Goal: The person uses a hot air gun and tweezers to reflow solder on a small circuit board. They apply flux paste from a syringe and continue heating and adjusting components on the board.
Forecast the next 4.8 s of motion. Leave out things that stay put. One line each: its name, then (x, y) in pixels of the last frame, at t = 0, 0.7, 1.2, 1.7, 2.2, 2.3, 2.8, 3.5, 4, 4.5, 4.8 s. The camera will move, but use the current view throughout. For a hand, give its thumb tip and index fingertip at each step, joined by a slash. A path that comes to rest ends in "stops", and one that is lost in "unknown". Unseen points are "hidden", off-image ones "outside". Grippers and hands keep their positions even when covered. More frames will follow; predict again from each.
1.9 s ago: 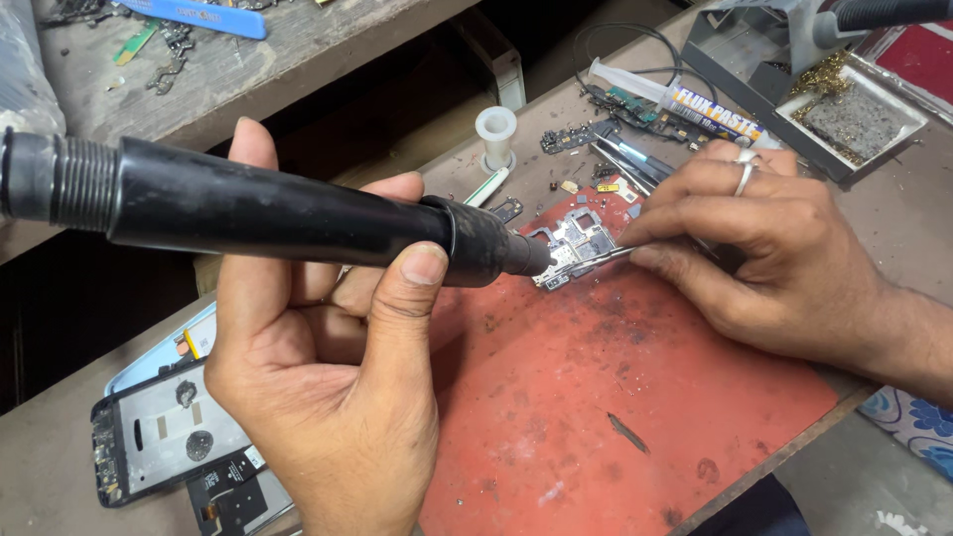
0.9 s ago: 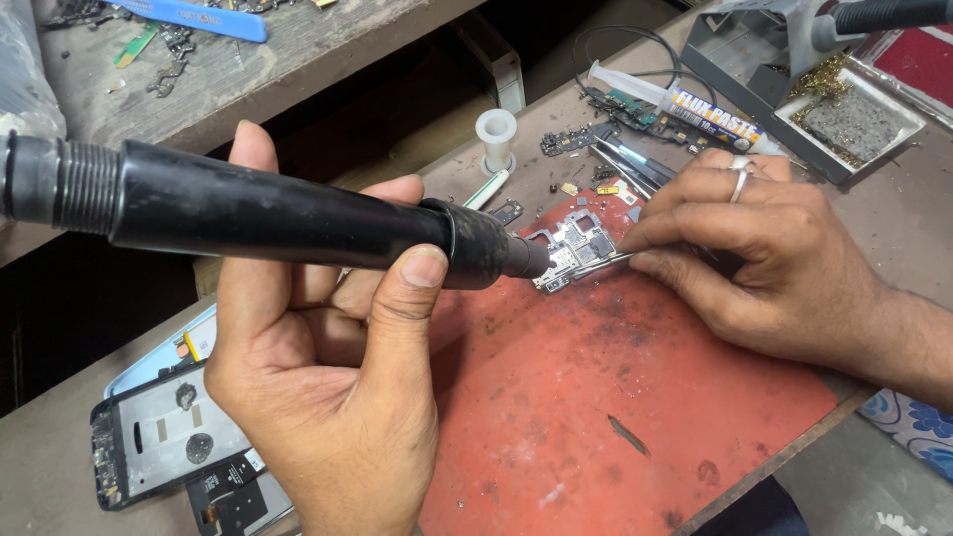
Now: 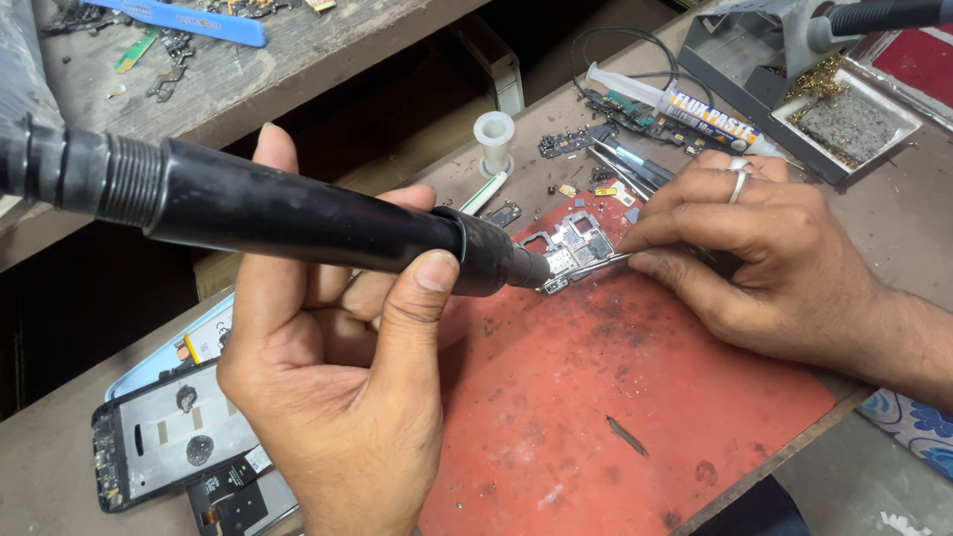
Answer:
silver metal tweezers: (628, 256) (628, 257) (629, 256) (675, 209) (693, 184) (697, 187) (664, 232) (656, 244) (654, 244) (650, 237) (624, 239)
right hand: (642, 263)/(631, 249) (643, 262)/(633, 250) (645, 262)/(635, 248) (699, 216)/(696, 203) (714, 200)/(705, 186) (713, 199)/(702, 178) (682, 237)/(670, 226) (680, 246)/(663, 236) (676, 250)/(661, 242) (674, 244)/(658, 237) (643, 245)/(631, 233)

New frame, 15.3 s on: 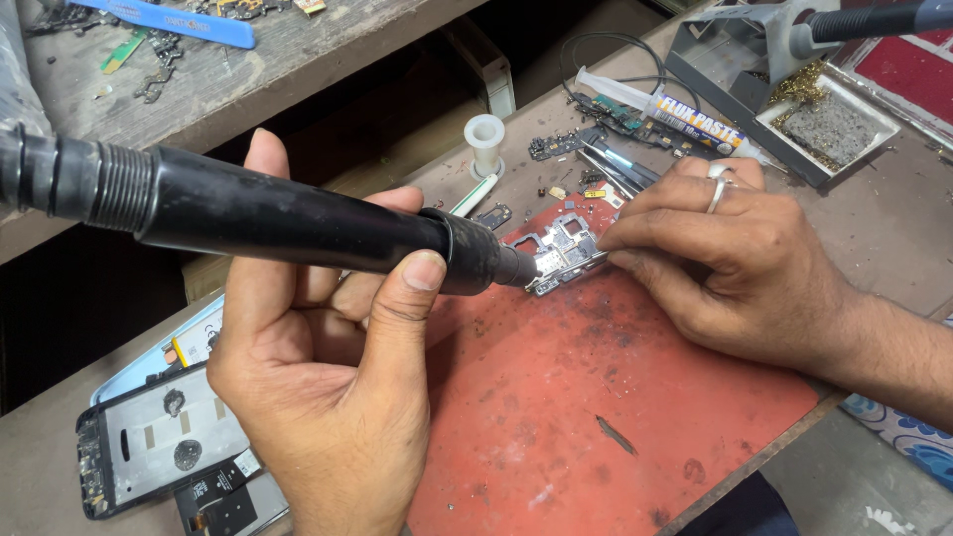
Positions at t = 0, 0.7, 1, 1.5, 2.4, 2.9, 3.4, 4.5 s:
black hot air gun: (290, 220) (291, 221) (292, 221) (305, 225) (317, 235) (314, 234) (314, 234) (326, 237)
silver metal tweezers: (606, 255) (607, 255) (609, 254) (613, 242) (615, 240) stops
left hand: (421, 254)/(266, 146) (421, 254)/(265, 146) (422, 259)/(264, 150) (434, 259)/(273, 144) (443, 271)/(284, 158) (443, 265)/(283, 152) (439, 272)/(280, 162) (446, 264)/(289, 152)
right hand: (626, 264)/(619, 249) (625, 264)/(618, 249) (626, 261)/(620, 251) (633, 250)/(624, 241) (637, 248)/(628, 237) (638, 245)/(628, 233) (640, 243)/(626, 229) (644, 240)/(628, 227)

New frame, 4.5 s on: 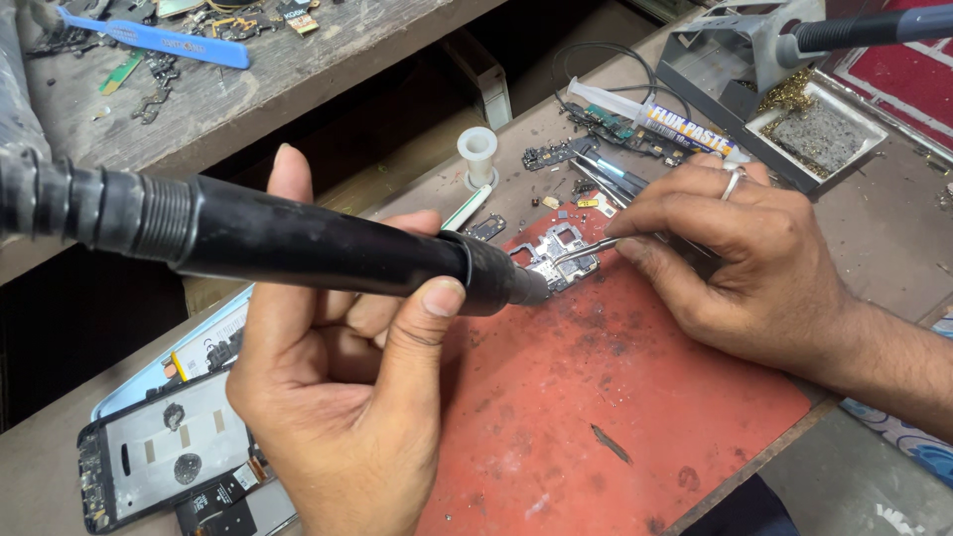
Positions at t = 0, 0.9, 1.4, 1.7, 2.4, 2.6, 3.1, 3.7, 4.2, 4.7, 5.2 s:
black hot air gun: (323, 249) (297, 248) (316, 252) (320, 249) (318, 249) (322, 250) (330, 254) (329, 252) (323, 250) (338, 253) (272, 256)
silver metal tweezers: (615, 241) (618, 235) (619, 232) (619, 232) (620, 232) (619, 231) (619, 232) (620, 233) (622, 231) (622, 229) (626, 223)
left hand: (443, 274)/(285, 165) (431, 279)/(277, 175) (439, 278)/(276, 169) (440, 280)/(287, 175) (443, 275)/(283, 166) (444, 280)/(287, 167) (450, 281)/(291, 166) (450, 281)/(295, 166) (445, 276)/(289, 166) (451, 287)/(300, 177) (416, 270)/(237, 173)
right hand: (639, 245)/(624, 233) (641, 239)/(630, 228) (639, 238)/(631, 228) (642, 236)/(631, 226) (643, 238)/(631, 224) (643, 238)/(632, 225) (643, 238)/(631, 225) (642, 239)/(630, 225) (642, 238)/(630, 224) (645, 237)/(631, 223) (646, 230)/(637, 213)

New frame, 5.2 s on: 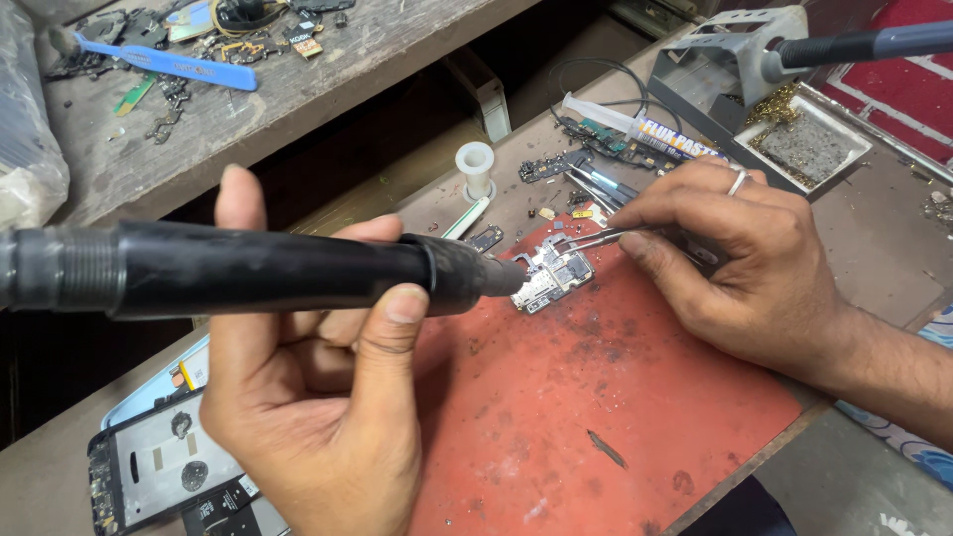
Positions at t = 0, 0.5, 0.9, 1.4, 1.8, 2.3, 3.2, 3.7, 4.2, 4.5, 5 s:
black hot air gun: (271, 272) (243, 288) (242, 291) (228, 292) (249, 285) (223, 301) (240, 285) (246, 282) (250, 281) (256, 281) (268, 280)
silver metal tweezers: (618, 234) (661, 221) (668, 195) (643, 238) (659, 254) stops
flux paste syringe: (657, 136) (657, 136) (657, 136) (657, 136) (657, 136) (618, 131) (646, 92) (653, 106) (651, 123) (646, 144) (645, 151)
left hand: (411, 284)/(237, 193) (391, 275)/(214, 192) (388, 280)/(214, 199) (378, 276)/(202, 198) (376, 274)/(203, 200) (385, 279)/(204, 201) (387, 278)/(219, 196) (387, 286)/(227, 207) (393, 277)/(231, 192) (398, 282)/(244, 195) (408, 280)/(257, 194)
right hand: (639, 240)/(629, 224) (682, 226)/(666, 215) (686, 217)/(675, 207) (637, 261)/(658, 246) (744, 74)/(736, 55) (631, 141)/(632, 101) (676, 52)/(655, 34) (642, 135)/outside (637, 156)/outside (630, 170)/(747, 8) (637, 174)/(739, 19)

